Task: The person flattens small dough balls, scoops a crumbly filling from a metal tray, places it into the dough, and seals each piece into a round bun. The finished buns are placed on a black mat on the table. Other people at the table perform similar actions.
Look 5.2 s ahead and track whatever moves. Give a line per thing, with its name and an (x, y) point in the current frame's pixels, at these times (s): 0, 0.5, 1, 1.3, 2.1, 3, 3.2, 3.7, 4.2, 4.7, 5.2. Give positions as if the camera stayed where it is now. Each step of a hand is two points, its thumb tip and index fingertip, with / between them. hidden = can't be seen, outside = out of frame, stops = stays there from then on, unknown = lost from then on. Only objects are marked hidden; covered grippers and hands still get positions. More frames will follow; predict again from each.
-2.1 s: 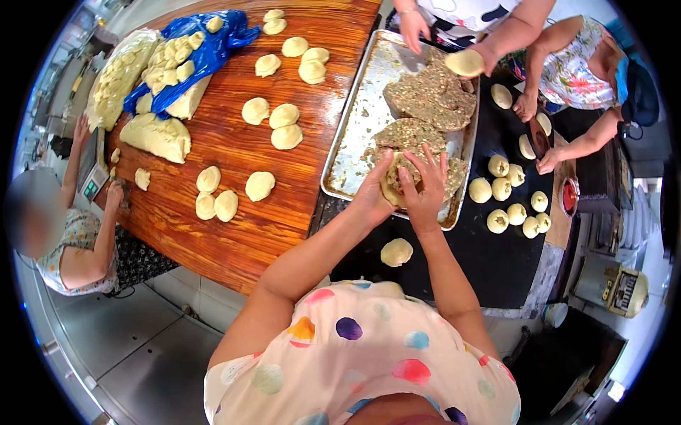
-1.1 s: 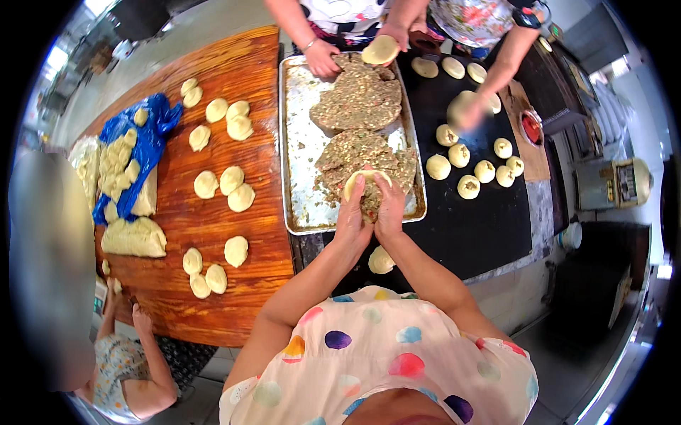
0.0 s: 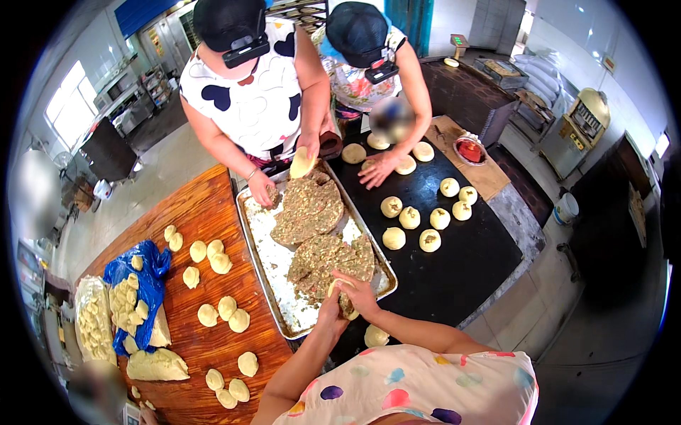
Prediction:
filled dough bun: (344, 299) (330, 305) (318, 299) (330, 284) (322, 299) (333, 293) (338, 295) (328, 307) (322, 310) (317, 299) (315, 308)
left hand: (333, 282)/(345, 279) (315, 286)/(323, 282) (294, 276)/(313, 270) (298, 274)/(326, 266) (298, 280)/(321, 283) (314, 267)/(329, 263) (306, 284)/(328, 275) (306, 291)/(330, 286) (307, 299)/(314, 290) (293, 293)/(304, 280) (281, 296)/(305, 284)
right hand: (340, 282)/(335, 272) (327, 288)/(324, 275) (308, 288)/(310, 286) (337, 253)/(324, 260) (311, 289)/(310, 291) (332, 267)/(319, 269) (344, 272)/(327, 275) (336, 270)/(312, 277) (320, 303)/(309, 296) (318, 282)/(303, 287) (304, 331)/(302, 285)

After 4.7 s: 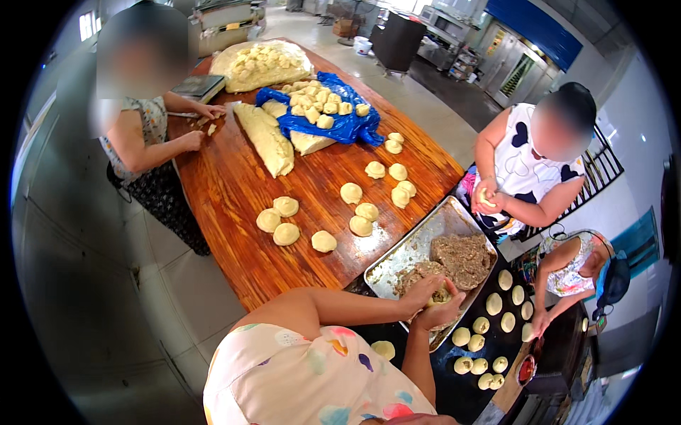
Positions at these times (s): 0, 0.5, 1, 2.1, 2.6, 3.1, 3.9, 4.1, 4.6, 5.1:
filled dough bun: (439, 296) (438, 298) (439, 335) (489, 384) (464, 369) (458, 362) (431, 336) (454, 335) (448, 362) (511, 364)
left hand: (439, 277)/(446, 281) (446, 269)/(448, 284) (453, 333)/(458, 322) (504, 341)/(497, 344) (476, 333)/(480, 349) (472, 333)/(474, 350) (423, 309)/(433, 321) (450, 302)/(456, 319) (446, 339)/(450, 344) (384, 337)/(380, 334)
right hand: (464, 294)/(447, 283) (417, 294)/(455, 283) (427, 333)/(456, 317) (480, 378)/(493, 373) (473, 361)/(477, 365) (473, 364)/(488, 344) (457, 339)/(451, 323) (485, 331)/(466, 315) (462, 355)/(460, 355) (528, 366)/(523, 362)

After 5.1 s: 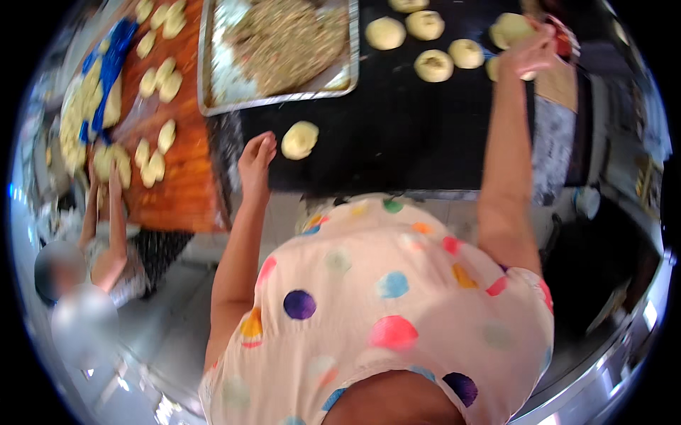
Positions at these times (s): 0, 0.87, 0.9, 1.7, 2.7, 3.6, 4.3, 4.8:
filled dough bun: (513, 32) hidden hidden hidden (478, 34) stops
round piece of dough: (299, 140) (391, 151) (394, 149) (391, 149) (400, 147) (307, 136) (299, 139) (291, 145)
left hand: (267, 138)/(272, 134) (382, 142)/(382, 137) (384, 137)/(384, 131) (362, 151)/(372, 145) (289, 153)/(301, 155) (275, 121)/(293, 118) (264, 125)/(280, 119) (260, 131)/(275, 124)
right hand: (546, 28)/(530, 22) (419, 127)/(420, 121) (420, 127)/(423, 121) (398, 118)/(428, 113) (423, 145)/(442, 143) (357, 53)/(366, 45) (345, 5)/(360, 22) (362, 19)/(349, 12)

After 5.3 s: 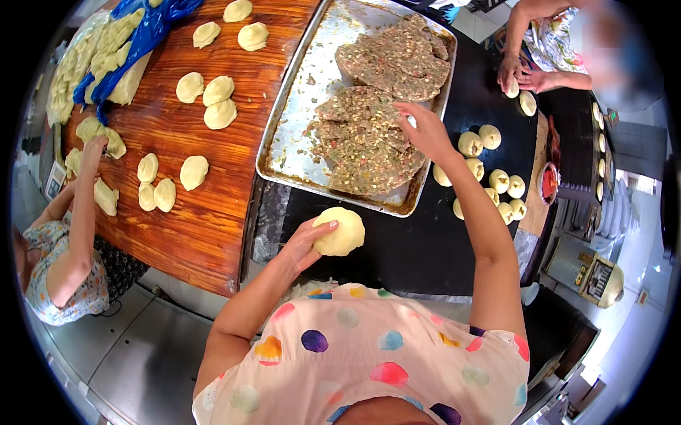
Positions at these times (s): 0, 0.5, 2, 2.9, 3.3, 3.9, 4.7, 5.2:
round piece of dough: (338, 231) (322, 231) (335, 238) stops
handful of crumbly filling: hidden hidden (349, 122) (300, 164) (285, 155) (263, 166) (254, 170) (253, 172)
left hand: (336, 223)/(344, 216) (311, 226)/(321, 217) (320, 102)/(339, 101) (285, 139)/(313, 143) (255, 137)/(287, 137) (231, 154)/(262, 145) (226, 159)/(253, 150) (226, 160)/(253, 151)
right hand: (400, 122)/(397, 105) (327, 138)/(328, 106) (360, 123)/(370, 108) (295, 166)/(294, 151) (329, 161)/(340, 134) (325, 151)/(318, 142) (314, 168)/(301, 148) (307, 150)/(305, 148)

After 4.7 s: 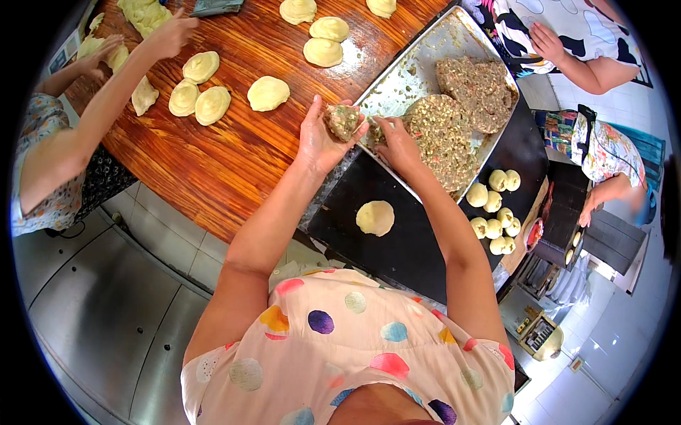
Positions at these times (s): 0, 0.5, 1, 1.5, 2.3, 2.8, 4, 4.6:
handful of crumbly filling: (343, 122) (340, 124) (338, 123) (361, 122) (407, 136) (405, 157) (435, 172) hidden
left hand: (318, 97)/(349, 103) (317, 99)/(348, 104) (316, 98)/(345, 104) (338, 95)/(365, 104) (396, 103)/(419, 115) (389, 126)/(409, 139) (427, 145)/(438, 157) (440, 115)/(435, 121)
right hand: (382, 147)/(378, 123) (387, 128)/(384, 125) (384, 149)/(375, 138) (385, 158)/(381, 153) (425, 144)/(423, 131) (411, 154)/(406, 148) (446, 165)/(443, 161) (472, 161)/(458, 154)

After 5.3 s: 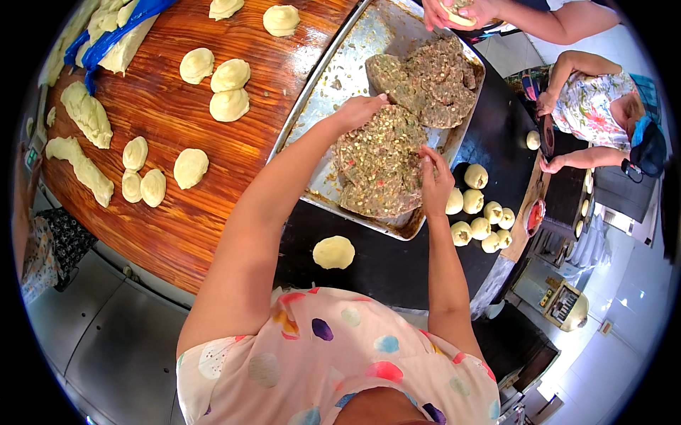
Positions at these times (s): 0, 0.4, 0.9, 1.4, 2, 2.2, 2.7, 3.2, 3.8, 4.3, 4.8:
round piece of dough: (333, 253) (333, 253) (333, 253) (333, 253) (333, 253) (333, 253) (333, 253) (338, 250) (392, 276) (389, 274) (386, 265)
left hand: (387, 97)/(387, 106) (354, 97)/(360, 104) (344, 93)/(353, 99) (330, 30)/(362, 34) (247, 22)/outside (314, 194)/(316, 183) (329, 227)/(327, 213) (334, 249)/(330, 235) (351, 275)/(355, 269) (346, 268)/(348, 260) (343, 260)/(343, 257)
right hand: (428, 161)/(424, 150) (406, 127)/(406, 114) (357, 95)/(361, 101) (372, 90)/(371, 74) (323, 219)/(320, 202) (368, 257)/(370, 247) (348, 232)/(362, 221) (379, 245)/(390, 237) (418, 265)/(425, 268) (404, 252)/(426, 257) (404, 267)/(409, 268)

